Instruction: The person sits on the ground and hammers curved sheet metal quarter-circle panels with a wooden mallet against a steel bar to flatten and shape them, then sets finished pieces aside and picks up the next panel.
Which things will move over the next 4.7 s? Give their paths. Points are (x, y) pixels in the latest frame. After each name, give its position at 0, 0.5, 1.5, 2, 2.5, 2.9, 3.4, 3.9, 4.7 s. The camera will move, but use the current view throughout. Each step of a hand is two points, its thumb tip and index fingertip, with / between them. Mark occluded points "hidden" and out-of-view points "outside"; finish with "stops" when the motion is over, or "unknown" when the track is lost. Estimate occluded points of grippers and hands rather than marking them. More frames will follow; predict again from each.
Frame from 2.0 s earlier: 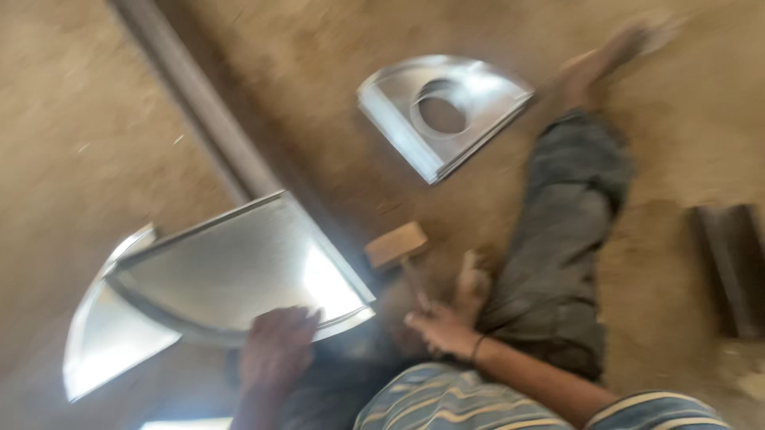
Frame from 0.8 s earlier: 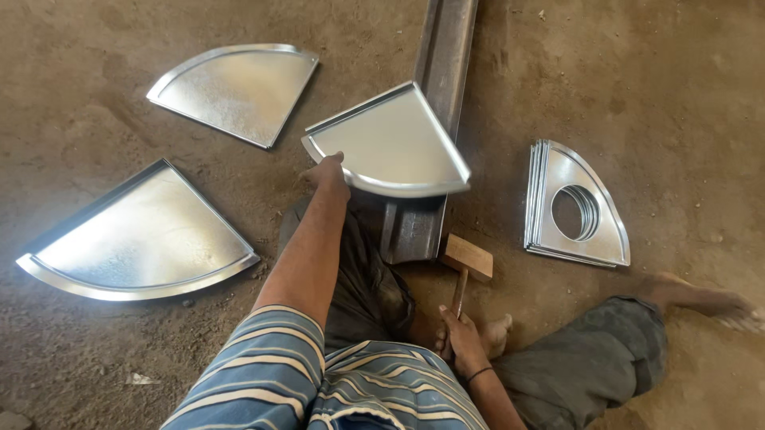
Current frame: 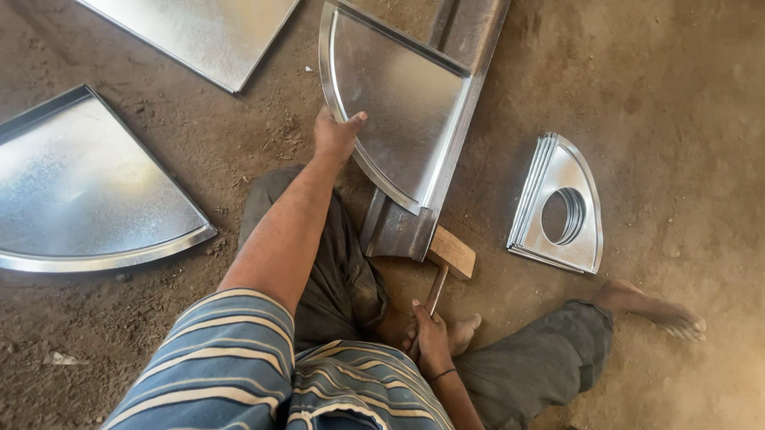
wooden mallet: (451, 256) (449, 254) (473, 105) (393, 54) (446, 77) (466, 246) (465, 243) (483, 250) (475, 254)
quarter-circle sheet metal panel: (392, 105) (391, 102) (352, 100) (341, 90) (346, 86) (390, 110) (403, 121) (401, 133) (406, 136)
left hand: (369, 106)/(349, 98) (367, 108)/(347, 106) (321, 80)/(295, 94) (309, 75)/(284, 90) (314, 72)/(287, 84) (366, 109)/(347, 112) (375, 103)/(365, 103) (364, 132)/(355, 137) (389, 142)/(362, 126)
right hand: (417, 301)/(413, 316) (414, 300)/(411, 315) (471, 241)/(494, 205) (435, 176)/(438, 140) (465, 177)/(479, 147) (474, 314)/(482, 293) (476, 295)/(478, 272) (479, 311)/(484, 301) (452, 344)/(472, 311)

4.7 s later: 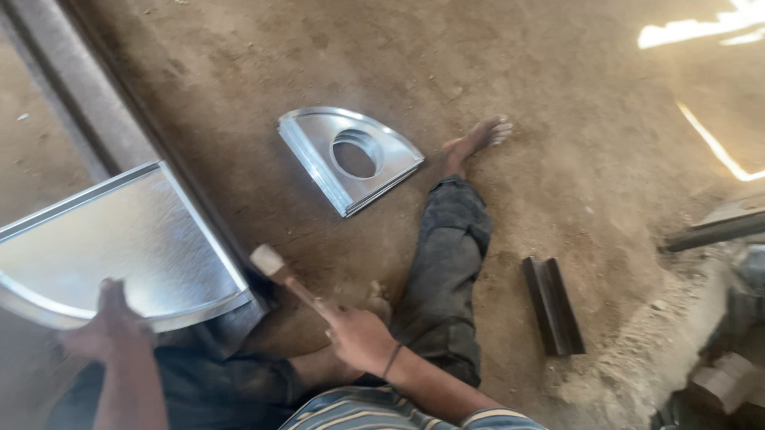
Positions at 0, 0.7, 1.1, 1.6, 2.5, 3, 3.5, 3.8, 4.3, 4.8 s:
wooden mallet: (273, 265) (299, 266) (295, 252) (278, 242) (299, 194) (338, 151) (258, 172) (252, 187) (320, 203) (192, 160)
quarter-circle sheet metal panel: (126, 251) (126, 253) (131, 254) (132, 257) (140, 255) (144, 255) (135, 250) stops
left hand: (107, 273)/(77, 285) (109, 276)/(76, 304) (111, 277)/(81, 312) (110, 280)/(80, 300) (116, 279)/(91, 303) (110, 276)/(86, 296) (108, 274)/(83, 287) stops
right hand: (332, 337)/(320, 300) (319, 329)/(321, 326) (316, 316)/(312, 315) (309, 294)/(317, 313) (321, 261)/(318, 284) (311, 234)/(313, 251) (290, 228)/(295, 251) (282, 249)/(297, 269) (266, 238)/(273, 240) (245, 197)/(255, 213)

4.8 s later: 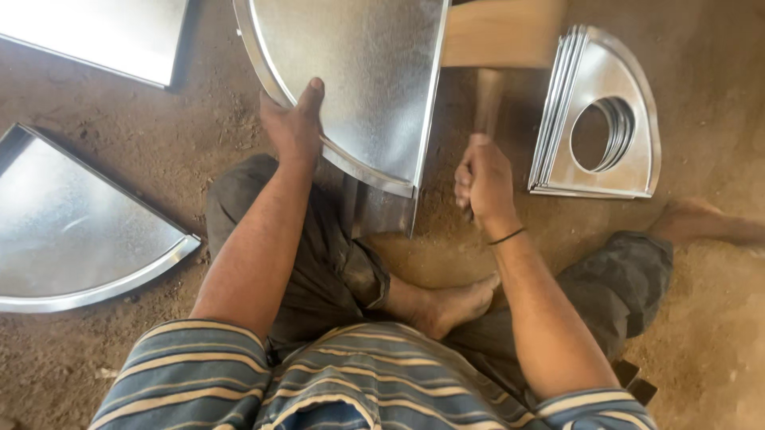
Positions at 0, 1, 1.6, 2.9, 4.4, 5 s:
wooden mallet: (497, 36) (690, 15) (673, 85) (651, 138) (565, 92) (543, 44)
quarter-circle sheet metal panel: (353, 74) (356, 74) (357, 86) (353, 91) (350, 64) (346, 63)
right hand: (510, 130)/(493, 146) (585, 91)/(535, 105) (559, 123)/(524, 135) (529, 193)/(499, 204) (513, 182)/(486, 198) (510, 124)/(487, 149)

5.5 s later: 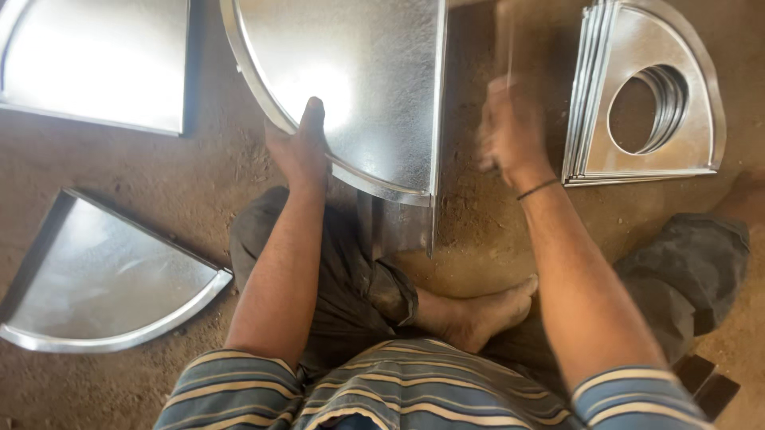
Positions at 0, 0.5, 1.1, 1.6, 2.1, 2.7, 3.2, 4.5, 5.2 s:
wooden mallet: (508, 18) (476, 228) (476, 224) (503, 240) (699, 179) (525, 185) (527, 167) (758, 294) outside
quarter-circle sheet metal panel: (347, 81) (337, 64) (359, 169) (362, 198) (356, 209) (358, 117) (360, 94) (368, 100) (371, 104)
left hand: (314, 102)/(292, 99) (345, 157)/(327, 125) (289, 144)/(277, 136) (295, 177)/(272, 152) (293, 192)/(268, 171) (262, 94)/(248, 101) (275, 69)/(261, 79) (330, 139)/(300, 49) (327, 133)/(297, 42)
right hand: (532, 78)/(512, 115) (449, 297)/(455, 301) (457, 277)/(455, 285) (476, 283)/(476, 291) (608, 227)/(585, 242) (506, 225)/(503, 234) (499, 222)/(495, 231) (578, 326)/(553, 311) (608, 283)/(562, 276)

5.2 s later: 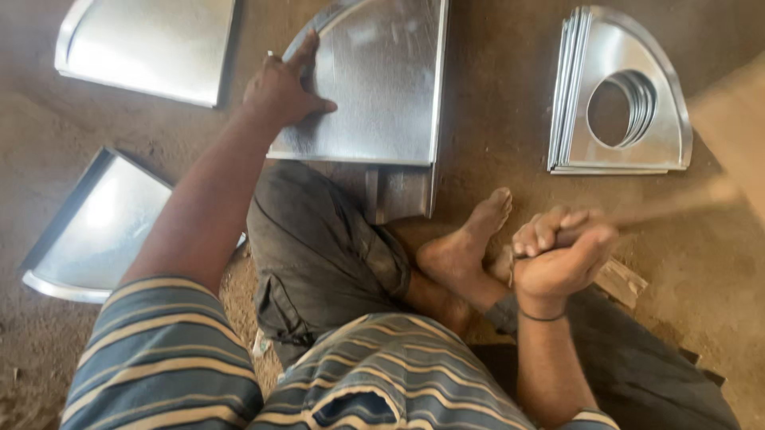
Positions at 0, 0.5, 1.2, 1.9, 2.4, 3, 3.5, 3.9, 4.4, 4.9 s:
wooden mallet: (732, 149) (502, 138) (517, 72) outside outside outside outside outside (601, 45) (492, 110)
left hand: (333, 109)/(312, 29) (333, 115)/(312, 33) (333, 113)/(314, 34) (334, 108)/(312, 28) (333, 109)/(310, 31) (333, 108)/(309, 33) (333, 106)/(310, 27) (331, 111)/(308, 35) (330, 110)/(302, 42) (327, 110)/(306, 33)
right hand: (577, 232)/(538, 233) (495, 211)/(481, 231) (507, 161)/(489, 187) (537, 117)/(515, 143) (518, 96)/(501, 115) (579, 47)/(536, 63) (534, 47)/(507, 81) (544, 89)/(513, 115) (521, 152)/(499, 169) (486, 193)/(502, 202)

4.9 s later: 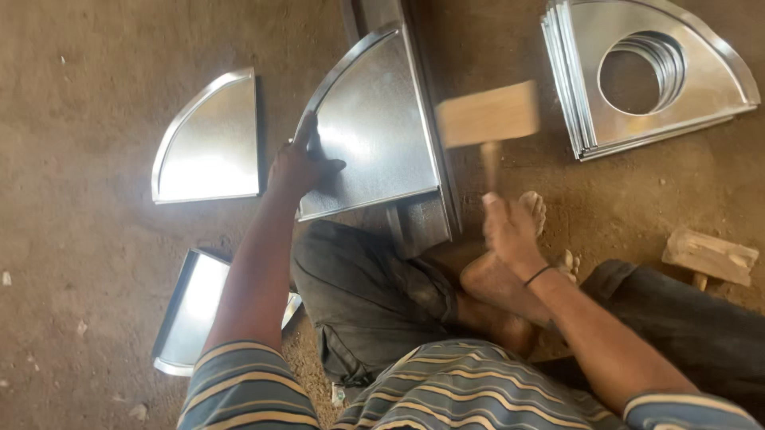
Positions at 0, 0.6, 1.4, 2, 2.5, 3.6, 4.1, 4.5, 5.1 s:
wooden mallet: (488, 118) (476, 154) (508, 154) (497, 154) (499, 154) (508, 173) (509, 171) (507, 177) (503, 188)
quarter-circle sheet metal panel: (368, 131) (369, 132) (370, 133) (193, 133) (202, 146) (210, 152) stops
quarter-circle sheet metal panel: (197, 311) (197, 311) (197, 311) (197, 311) (197, 311) (211, 315) (158, 298) (367, 205) (334, 181)
left hand: (340, 168)/(307, 112) (340, 168)/(304, 115) (320, 149)/(278, 127) (252, 157)/(224, 147) (263, 191)/(250, 188) (213, 331)/(224, 321) (219, 325)/(212, 315) (287, 252)/(302, 244) (236, 337)/(220, 229)
right hand: (509, 198)/(530, 202) (519, 229)/(512, 242) (492, 223)/(493, 240) (476, 222)/(488, 233) (476, 222)/(487, 233) (494, 211)/(494, 225) (494, 213)/(492, 225) (539, 173)/(479, 186) (428, 190)/(442, 202)

